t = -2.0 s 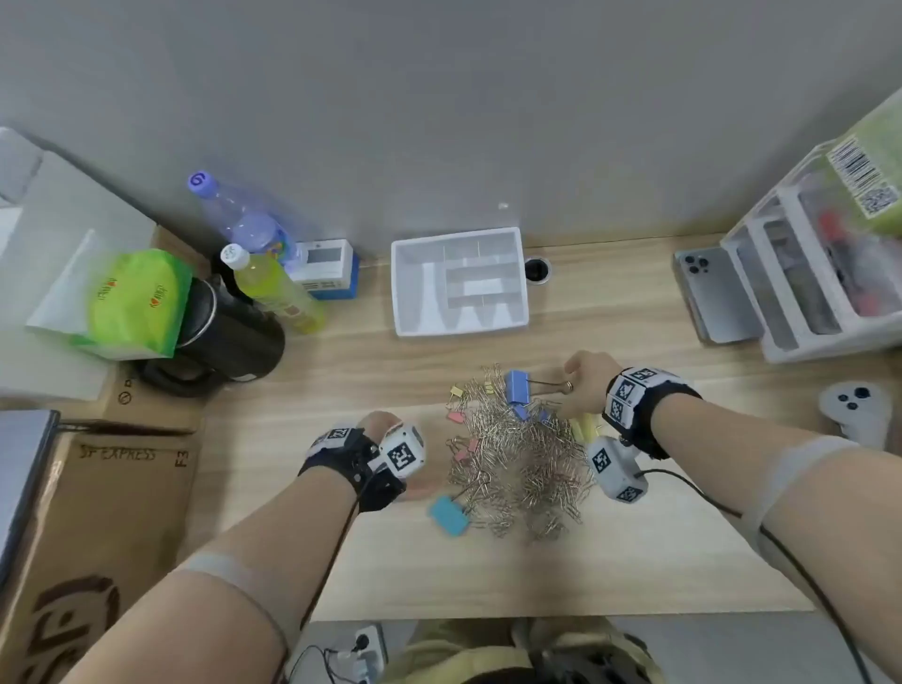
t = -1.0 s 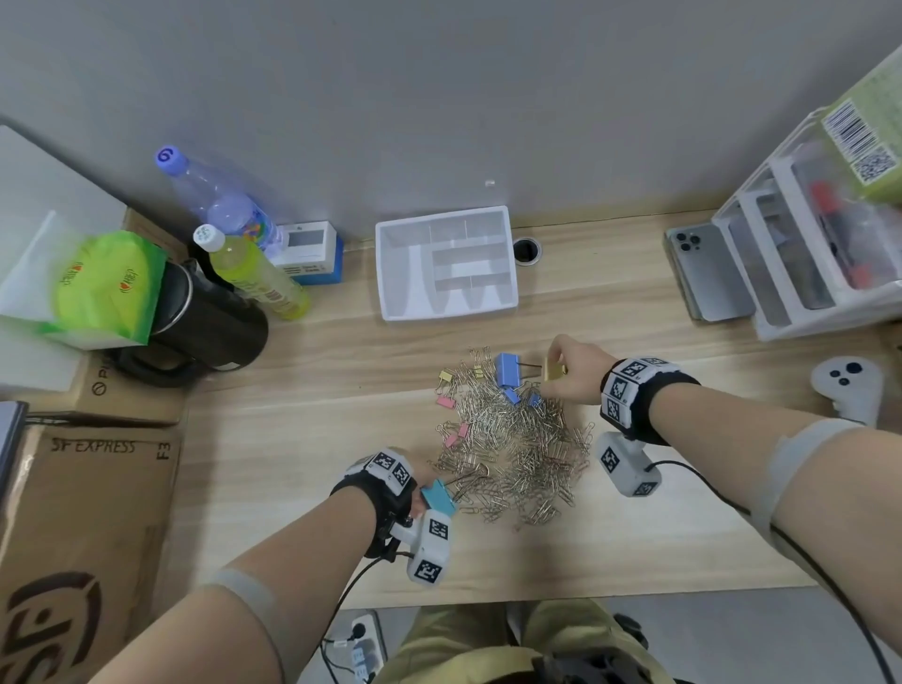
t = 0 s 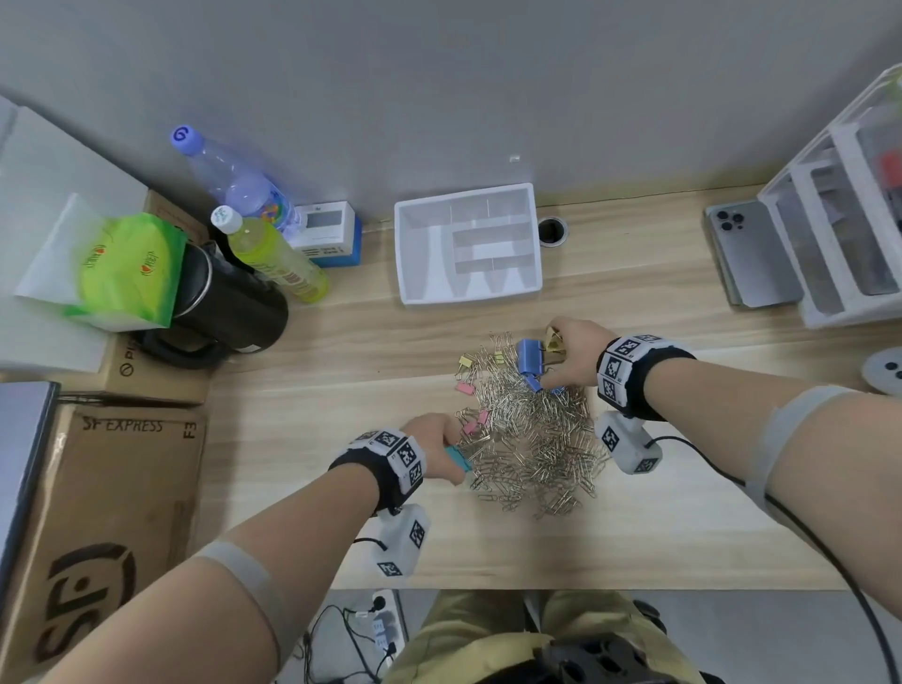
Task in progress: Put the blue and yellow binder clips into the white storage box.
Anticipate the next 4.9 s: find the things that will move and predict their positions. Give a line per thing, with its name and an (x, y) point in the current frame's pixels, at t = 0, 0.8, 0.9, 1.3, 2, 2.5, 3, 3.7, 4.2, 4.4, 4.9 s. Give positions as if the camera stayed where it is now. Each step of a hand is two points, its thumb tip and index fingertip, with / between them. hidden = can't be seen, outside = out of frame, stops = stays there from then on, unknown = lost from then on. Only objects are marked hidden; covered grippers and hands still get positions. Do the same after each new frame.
large blue binder clip: (530, 355) (502, 347) (498, 346) (482, 341) (469, 288) (486, 257) (489, 231) (488, 249) (483, 250) (473, 254) (473, 254)
large teal binder clip: (458, 458) (454, 392) (461, 378) (469, 353) (456, 306) (466, 260) (474, 218) (485, 236) (479, 243) (474, 243) (469, 242)
large yellow binder clip: (554, 343) (551, 306) (543, 300) (508, 318) (531, 265) (536, 185) (501, 185) (507, 238) (501, 240) (501, 241) (508, 248)
left hand: (461, 478)/(457, 444) (459, 388)/(475, 383) (466, 374)/(479, 372) (503, 315)/(501, 337) (470, 280)/(469, 286) (479, 241)/(489, 229) (481, 221)/(491, 218) (478, 236)/(475, 241) (473, 245)/(476, 231) (473, 248)/(469, 224) (443, 304)/(441, 295)
right hand: (537, 384)/(550, 343) (513, 326)/(527, 345) (509, 323)/(518, 344) (489, 361)/(494, 345) (503, 283)/(511, 294) (499, 206)/(512, 216) (485, 212)/(491, 210) (539, 231)/(520, 232) (512, 221)/(496, 223) (510, 226)/(502, 207) (548, 281)/(538, 279)

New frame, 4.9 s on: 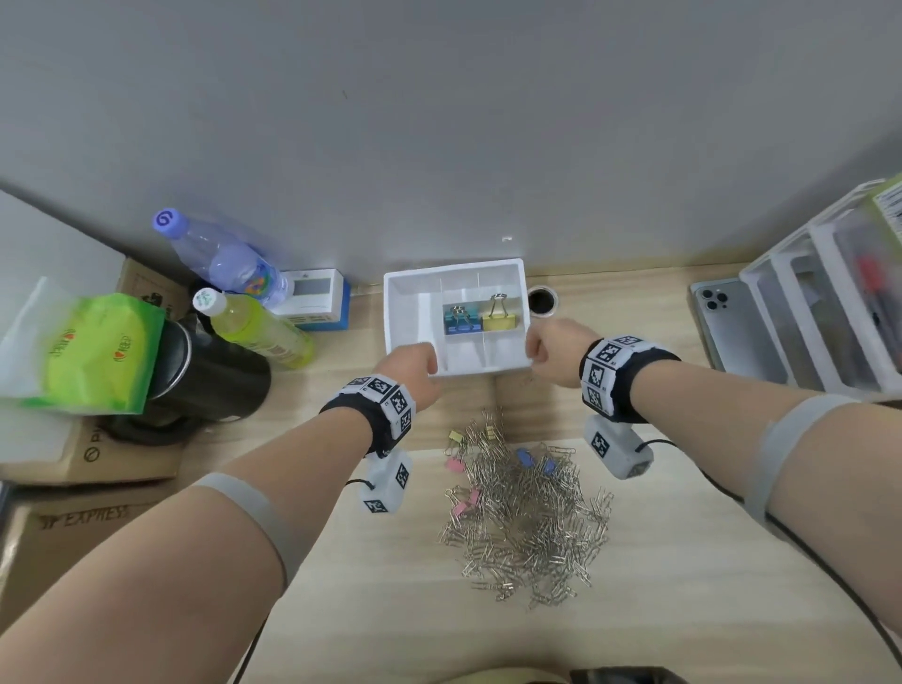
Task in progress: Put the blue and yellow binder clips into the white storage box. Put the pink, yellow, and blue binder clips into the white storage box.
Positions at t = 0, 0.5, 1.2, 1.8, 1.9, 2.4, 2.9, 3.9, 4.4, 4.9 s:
small yellow binder clip: (455, 437) hidden hidden (472, 450) (472, 451) hidden hidden hidden hidden hidden
small blue binder clip: (526, 458) (526, 458) (526, 458) (526, 458) (526, 458) (526, 458) (523, 457) (518, 451) (526, 399) (512, 374)
left hand: (434, 381)/(432, 371) (466, 455)/(462, 431) (468, 451)/(466, 440) (473, 457)/(471, 444) (478, 458)/(473, 444) (476, 449)/(479, 436) (491, 441)/(495, 425) (482, 433)/(477, 452) (456, 406)/(460, 409) (471, 374)/(476, 370)
right hand: (541, 362)/(531, 359) (547, 474)/(548, 464) (541, 478)/(543, 462) (549, 468)/(540, 458) (550, 466)/(540, 455) (552, 442)/(547, 432) (541, 463)/(517, 452) (514, 460)/(512, 453) (524, 395)/(511, 390) (499, 333)/(496, 355)

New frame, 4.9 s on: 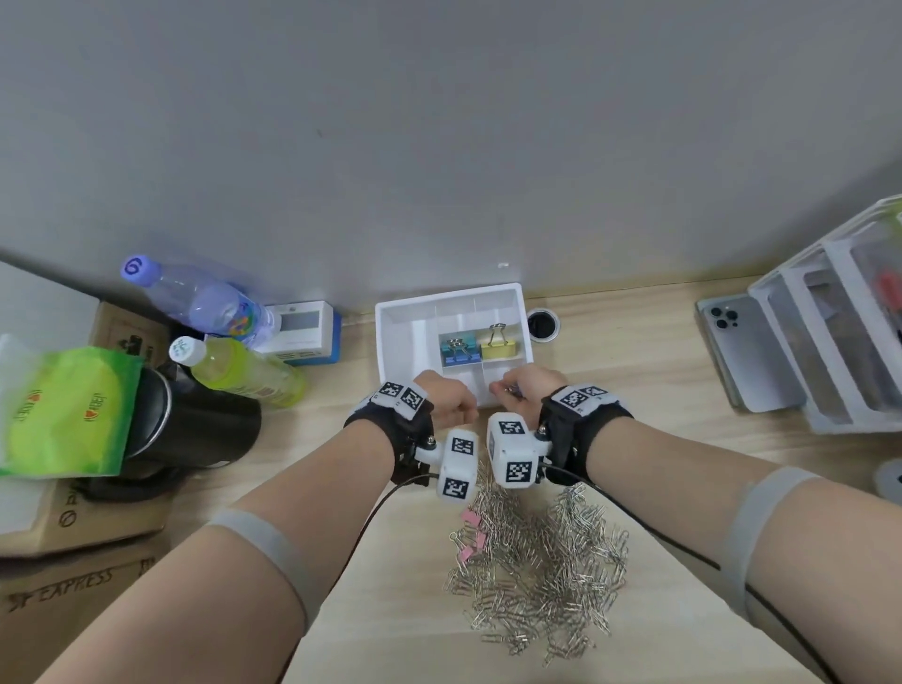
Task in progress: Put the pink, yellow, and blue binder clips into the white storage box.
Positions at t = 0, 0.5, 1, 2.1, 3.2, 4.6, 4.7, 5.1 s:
small blue binder clip: (515, 407) (500, 382) (494, 391) stops
left hand: (471, 411)/(477, 407) (468, 387)/(466, 386) (452, 427)/(448, 433) (481, 548)/(462, 547) (447, 559)/(444, 551) (446, 407)/(444, 418) (434, 407)/(433, 416) (418, 412)/(418, 400)
right hand: (499, 366)/(497, 388) (502, 375)/(506, 383) (537, 405)/(532, 407) (484, 515)/(468, 492) (477, 543)/(492, 540) (498, 359)/(480, 352) (486, 321)/(471, 312) (448, 308)/(449, 301)

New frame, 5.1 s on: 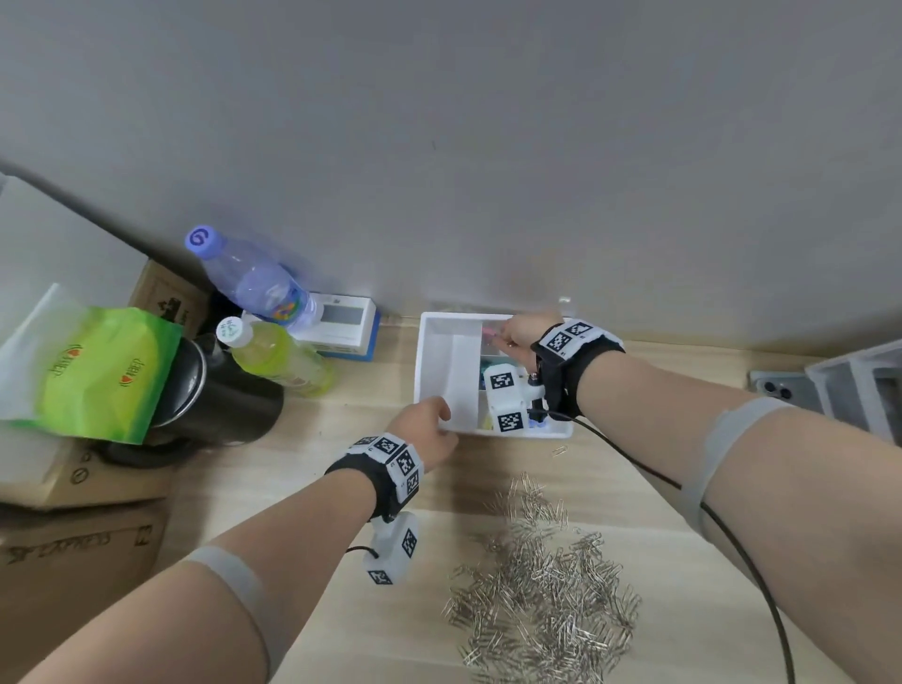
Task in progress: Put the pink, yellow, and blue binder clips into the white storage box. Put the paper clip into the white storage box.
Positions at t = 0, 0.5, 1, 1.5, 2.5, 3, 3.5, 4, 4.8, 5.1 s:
pile of silver paper clips: (544, 595) (544, 595) (544, 595) (534, 607) (540, 623) (528, 628) (545, 628) (551, 630) (567, 623) (560, 616)
left hand: (447, 432)/(447, 418) (449, 431)/(445, 425) (466, 501)/(463, 498) (523, 553)/(518, 483) (506, 606)/(484, 552) (438, 590)/(429, 570) (489, 648)/(486, 645) (484, 600)/(488, 612) (546, 648)/(547, 657) outside
right hand: (497, 331)/(503, 326) (503, 329)/(500, 345) (518, 480)/(512, 489) (535, 541)/(535, 481) (536, 578)/(508, 560) (503, 586)/(481, 558) (531, 630)/(497, 611) (539, 604)/(522, 591) (577, 613)/(558, 603) (566, 629)/(566, 636)

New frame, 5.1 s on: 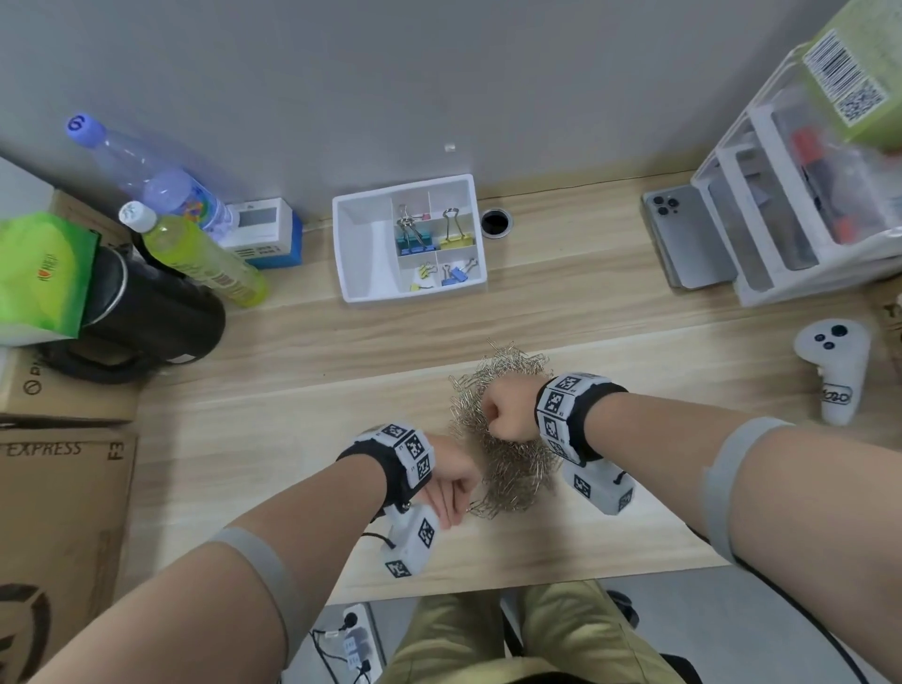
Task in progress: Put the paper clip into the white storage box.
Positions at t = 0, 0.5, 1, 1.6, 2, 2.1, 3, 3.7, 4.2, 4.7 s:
white storage box: (409, 238) (409, 238) (409, 238) (409, 238) (408, 238) (400, 246) (383, 408) (394, 424) stops
pile of silver paper clips: (507, 440) (520, 440) (515, 439) (527, 438) (527, 438) (527, 438) (527, 438) (510, 431) (503, 444) (496, 455)
left hand: (461, 490)/(465, 516) (498, 463)/(501, 471) (455, 436)/(458, 444) (383, 331)/(379, 337) (372, 286)/(341, 268) (369, 290)/(340, 278) (338, 382)/(311, 373) (353, 419)/(326, 400) (347, 437)/(319, 417) (352, 442)/(325, 424)
right hand: (498, 427)/(502, 437) (492, 396)/(483, 402) (491, 400)/(478, 409) (483, 284)/(490, 282) (488, 268)/(485, 265) (487, 267)/(481, 263) (445, 339)/(423, 331) (520, 473)/(497, 375) (517, 438)/(488, 398) (494, 441)/(478, 411)

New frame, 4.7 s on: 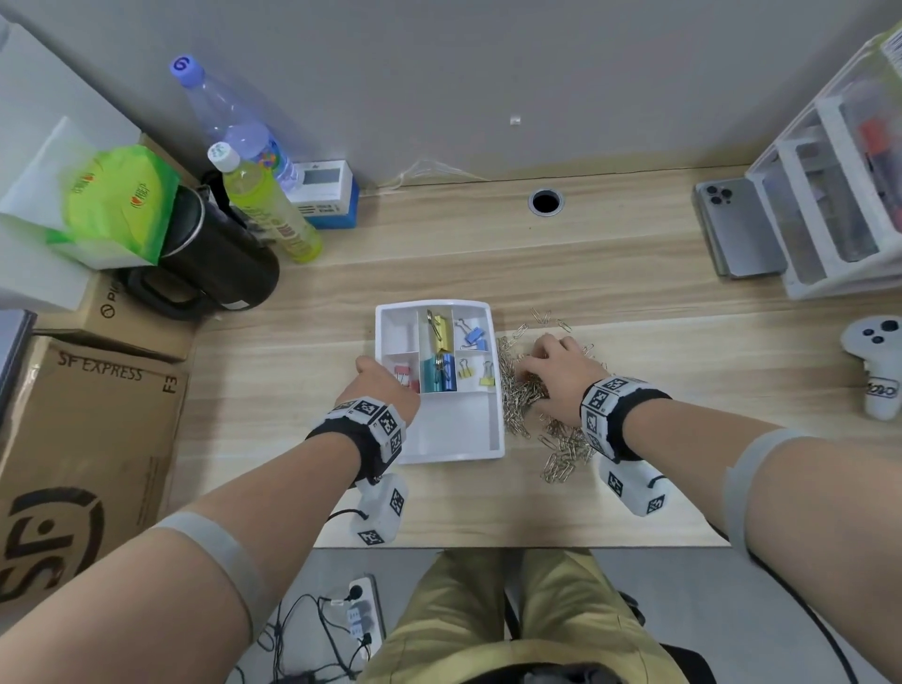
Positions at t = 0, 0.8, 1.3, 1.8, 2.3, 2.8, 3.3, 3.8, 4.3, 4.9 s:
white storage box: (438, 381) (439, 381) (438, 381) (437, 380) (425, 385) (419, 385) stops
pile of silver paper clips: (543, 409) (552, 419) (529, 433) (484, 399) (484, 399) (527, 413) (552, 395) (553, 400) (564, 384) (569, 381)
handful of silver paper clips: hidden hidden (515, 386) (444, 431) (430, 432) stops
left hand: (397, 392)/(372, 375) (403, 388)/(366, 374) (395, 388)/(365, 373) (384, 399)/(369, 379) (369, 395)/(359, 379) (365, 392)/(356, 385) (366, 393)/(360, 387) (367, 387)/(362, 386) (369, 378)/(366, 383) (372, 376)/(367, 386)
right hand: (533, 406)/(519, 376) (552, 389)/(542, 392) (512, 402)/(500, 402) (450, 439)/(443, 441) (492, 360)/(488, 361) (501, 418)/(489, 379) (503, 425)/(487, 414) (526, 364)/(506, 347) (541, 379)/(530, 370) (558, 387)/(550, 370)

